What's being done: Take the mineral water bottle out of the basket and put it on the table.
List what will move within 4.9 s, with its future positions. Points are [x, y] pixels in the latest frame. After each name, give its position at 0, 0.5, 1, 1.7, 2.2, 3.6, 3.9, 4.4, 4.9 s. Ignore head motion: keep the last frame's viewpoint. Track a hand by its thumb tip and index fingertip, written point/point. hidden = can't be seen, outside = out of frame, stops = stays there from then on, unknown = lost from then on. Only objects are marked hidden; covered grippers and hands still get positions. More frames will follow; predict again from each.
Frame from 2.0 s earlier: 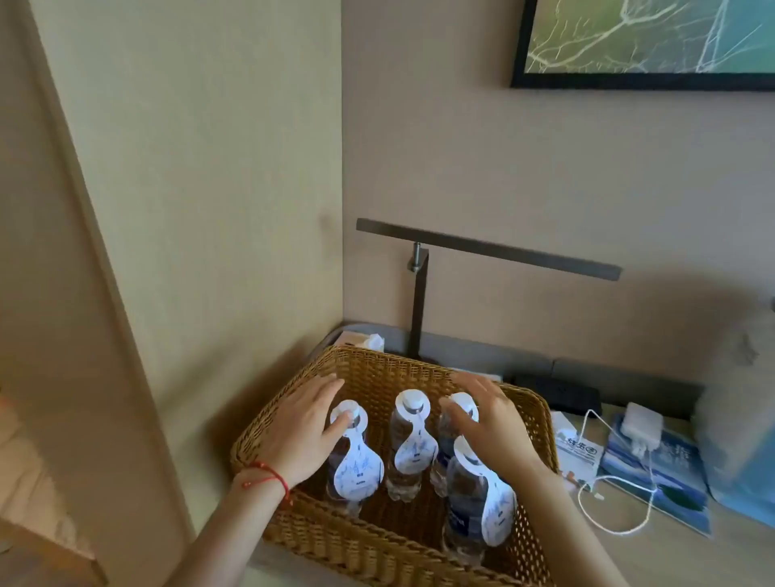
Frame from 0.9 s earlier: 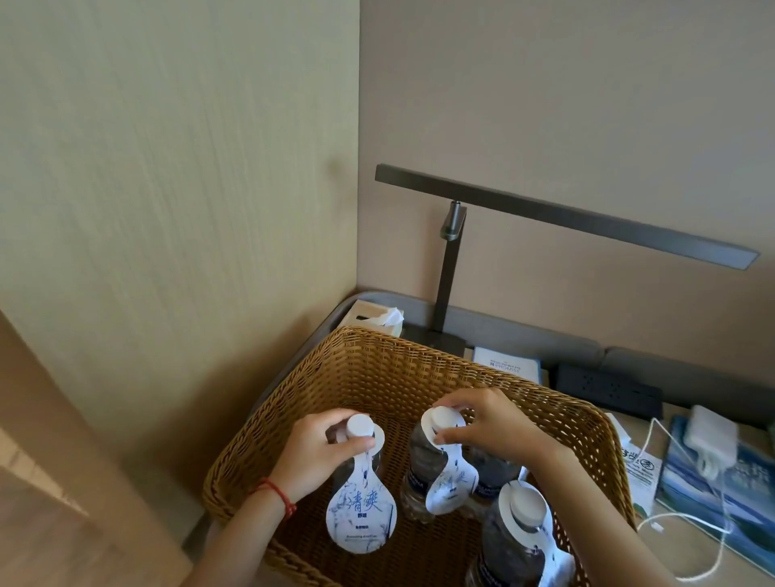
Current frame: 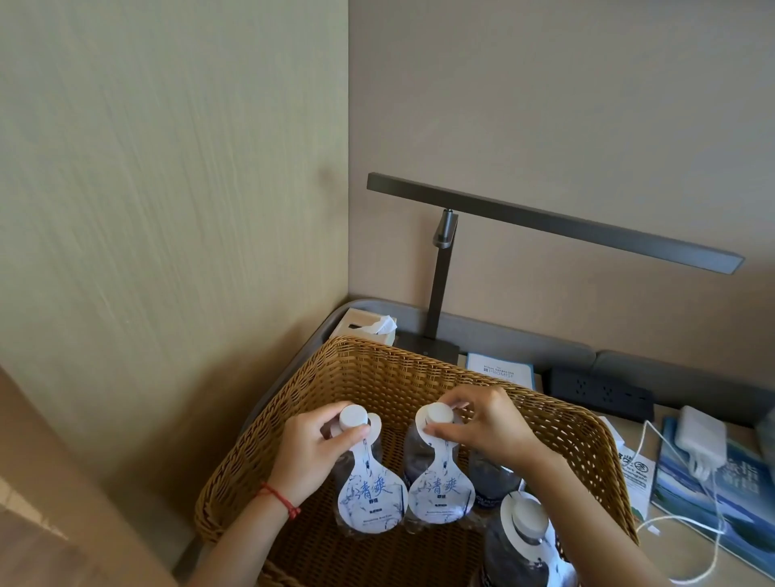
clear mineral water bottle: [358, 474] [349, 435] [361, 451] outside outside outside outside outside outside
clear mineral water bottle: [432, 466] [431, 433] [469, 462] outside outside outside outside outside outside
white and blue paper neck label: [441, 482] [443, 451] [483, 490] outside outside outside outside outside outside
left hand: [371, 428]/[369, 414] [360, 375]/[366, 352] [390, 373]/[400, 353] outside/[763, 553] outside outside outside outside outside
right hand: [424, 427]/[432, 406] [430, 387]/[439, 368] [480, 394]/[496, 374] outside outside outside outside outside outside

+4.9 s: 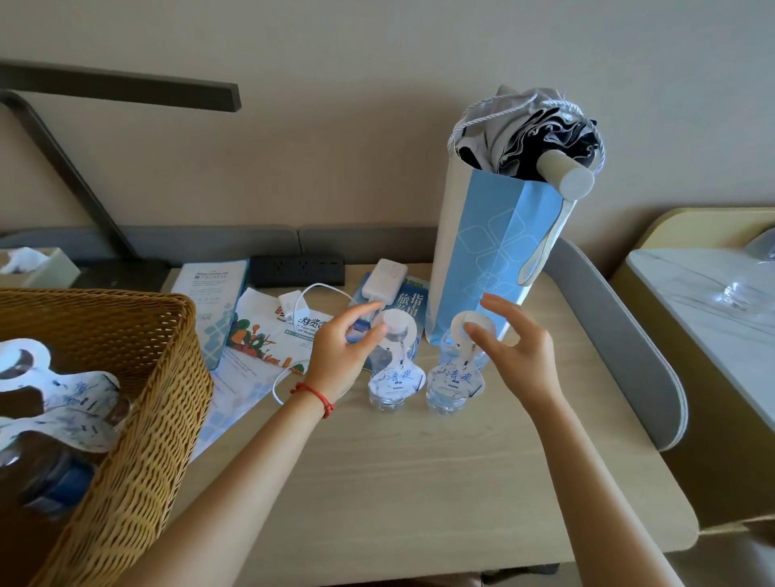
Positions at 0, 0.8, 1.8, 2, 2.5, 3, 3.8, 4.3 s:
clear mineral water bottle: [42, 474] [42, 474] [45, 479] [58, 476] [50, 472] [36, 462] outside outside
clear mineral water bottle: [61, 393] [61, 393] [61, 393] [61, 393] [58, 380] [58, 372] outside outside
white and blue paper neck label: [67, 387] [67, 387] [67, 387] [67, 387] [67, 386] [65, 378] outside outside
white and blue paper neck label: [61, 430] hidden [58, 438] [76, 436] [68, 424] [41, 417] outside outside
left hand: [386, 323]/[380, 301] [113, 426]/[103, 400] outside outside outside outside outside outside
right hand: [469, 325]/[478, 299] [238, 367]/[244, 333] outside/[32, 333] outside/[8, 330] outside outside/[13, 329] outside outside

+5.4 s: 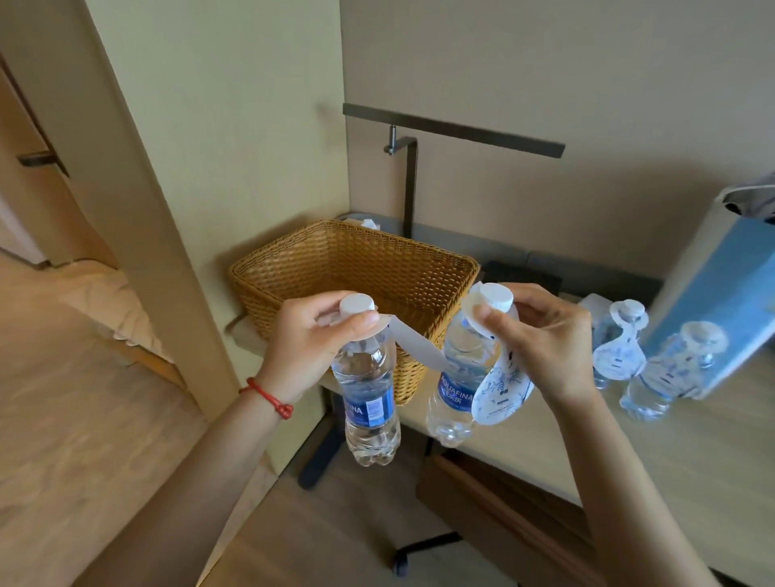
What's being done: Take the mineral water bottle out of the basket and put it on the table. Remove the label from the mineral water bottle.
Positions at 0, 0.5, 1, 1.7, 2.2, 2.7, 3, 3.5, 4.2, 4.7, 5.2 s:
clear mineral water bottle: [366, 382] [441, 479] [634, 480] [592, 404] [539, 357] [536, 358] [536, 359] stops
clear mineral water bottle: [467, 367] [578, 509] outside [728, 444] [631, 392] [622, 394] [626, 395] [625, 401] stops
white and blue paper neck label: [501, 381] [625, 554] outside [768, 470] [646, 402] [637, 401] [646, 403] [647, 407] [651, 407] [653, 405] [667, 400]
white and blue paper neck label: [414, 343] [513, 459] [720, 459] [653, 382] [581, 340] [573, 340] [577, 338] [565, 340] stops
left hand: [378, 314]/[379, 303] [480, 421]/[475, 401] [684, 428]/[661, 407] [634, 370]/[618, 354] [565, 333]/[562, 318] [560, 335]/[560, 321] [563, 336]/[559, 322] [559, 326]/[550, 306] [630, 387]/[621, 361] [644, 396]/[630, 366] [650, 395]/[624, 373]
right hand: [474, 307]/[481, 290] [593, 435]/[605, 419] outside [742, 400]/[759, 390] [646, 361]/[660, 351] [635, 362]/[644, 352] [637, 367]/[649, 351] [637, 370]/[652, 352] [679, 381]/[672, 378] [665, 374]/[668, 382] [671, 365]/[678, 374]

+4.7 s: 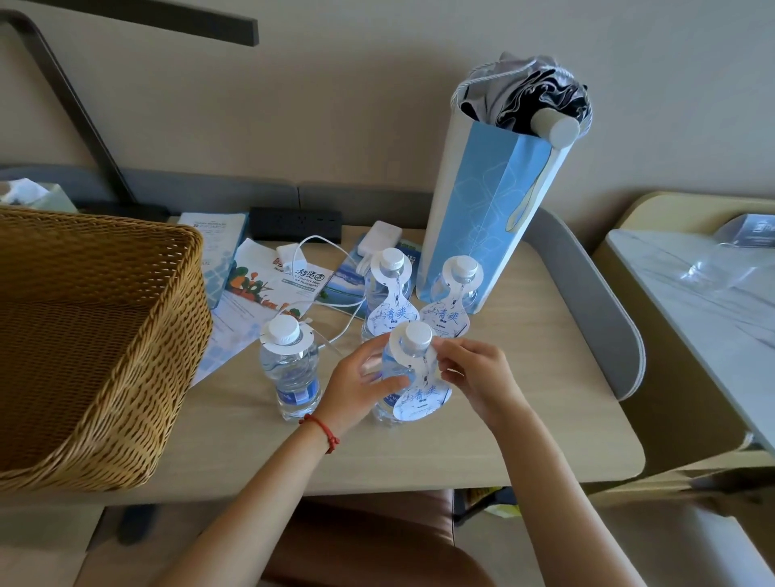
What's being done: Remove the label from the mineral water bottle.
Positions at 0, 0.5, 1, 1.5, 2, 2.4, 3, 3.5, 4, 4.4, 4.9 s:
white and blue paper neck label: [423, 386] [433, 381] [429, 377] [430, 373] [427, 369] [438, 372] [487, 430] [484, 438] stops
left hand: [413, 379]/[400, 336] [417, 379]/[398, 340] [415, 379]/[398, 337] [414, 380]/[396, 336] [406, 366]/[393, 340] [400, 371]/[393, 340] [379, 417]/[379, 396] [378, 441]/[376, 416] [357, 433]/[333, 408] [297, 415]/[276, 393] [265, 381]/[259, 350]
right hand: [431, 342]/[433, 353] [433, 331]/[439, 344] [432, 330]/[437, 343] [428, 325]/[433, 338] [428, 320]/[430, 333] [448, 329]/[450, 339] [498, 390]/[500, 401] [491, 396]/[489, 394] [464, 386]/[465, 375] [394, 403]/[397, 387] [318, 362]/[324, 354]

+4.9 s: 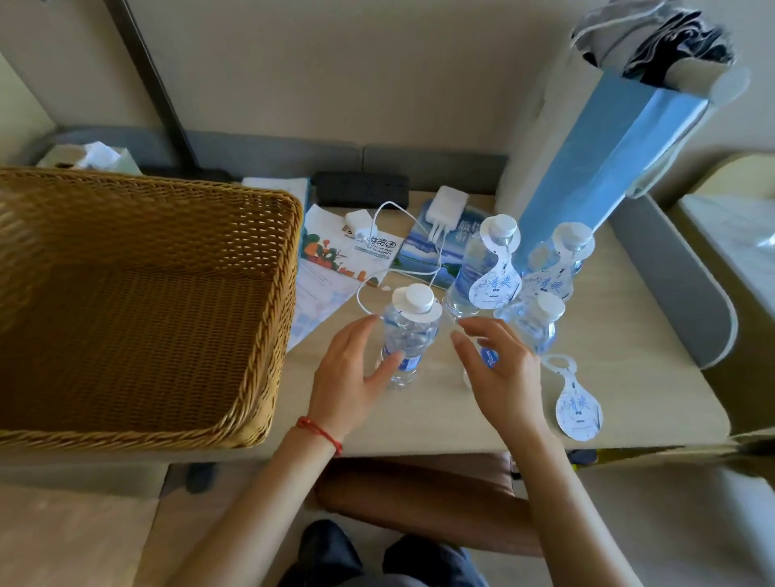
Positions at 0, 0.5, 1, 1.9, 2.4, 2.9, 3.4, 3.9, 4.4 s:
white and blue paper neck label: [444, 315] [441, 305] [436, 300] [449, 317] [484, 398] [637, 445] [610, 392] [587, 385] [617, 390]
left hand: [404, 349]/[380, 319] [434, 344]/[405, 300] [425, 349]/[401, 302] [406, 355]/[382, 317] [414, 425]/[398, 386] [581, 495]/[531, 458] [564, 448]/[527, 419] [557, 434]/[527, 410] [629, 407]/[580, 382]
right hand: [455, 331]/[456, 323] [445, 306]/[440, 324] [432, 303]/[439, 320] [455, 323]/[460, 348] [491, 417]/[496, 443] [662, 467]/[670, 497] [622, 408]/[625, 423] [595, 399]/[597, 416] [650, 365]/[650, 378]

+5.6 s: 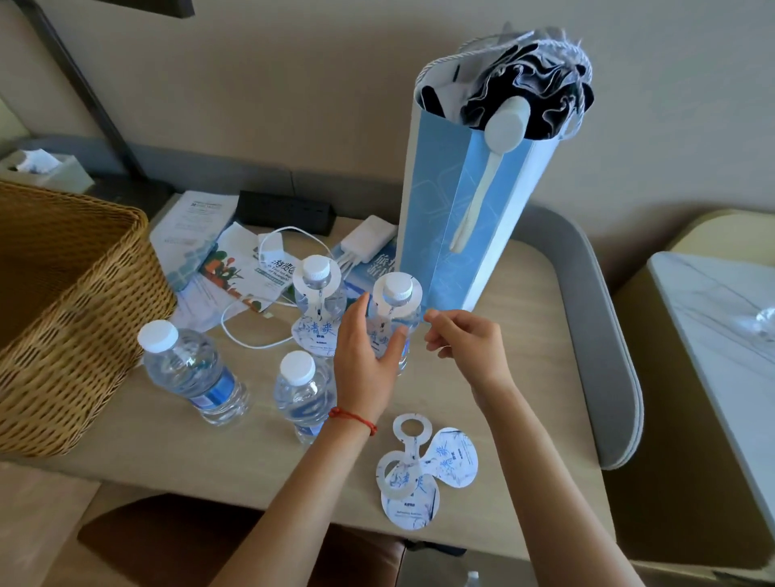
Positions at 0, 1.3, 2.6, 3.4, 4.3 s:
white and blue paper neck label: [386, 324] [409, 331] [488, 440] [477, 484] hidden
left hand: [401, 324]/[368, 293] [399, 328]/[378, 304] [414, 403]/[398, 368] [413, 480]/[391, 447] [254, 392]/[252, 356]
right hand: [429, 310]/[424, 324] [423, 295]/[422, 305] [496, 397]/[501, 409] [480, 434]/[481, 421] [350, 374]/[360, 352]

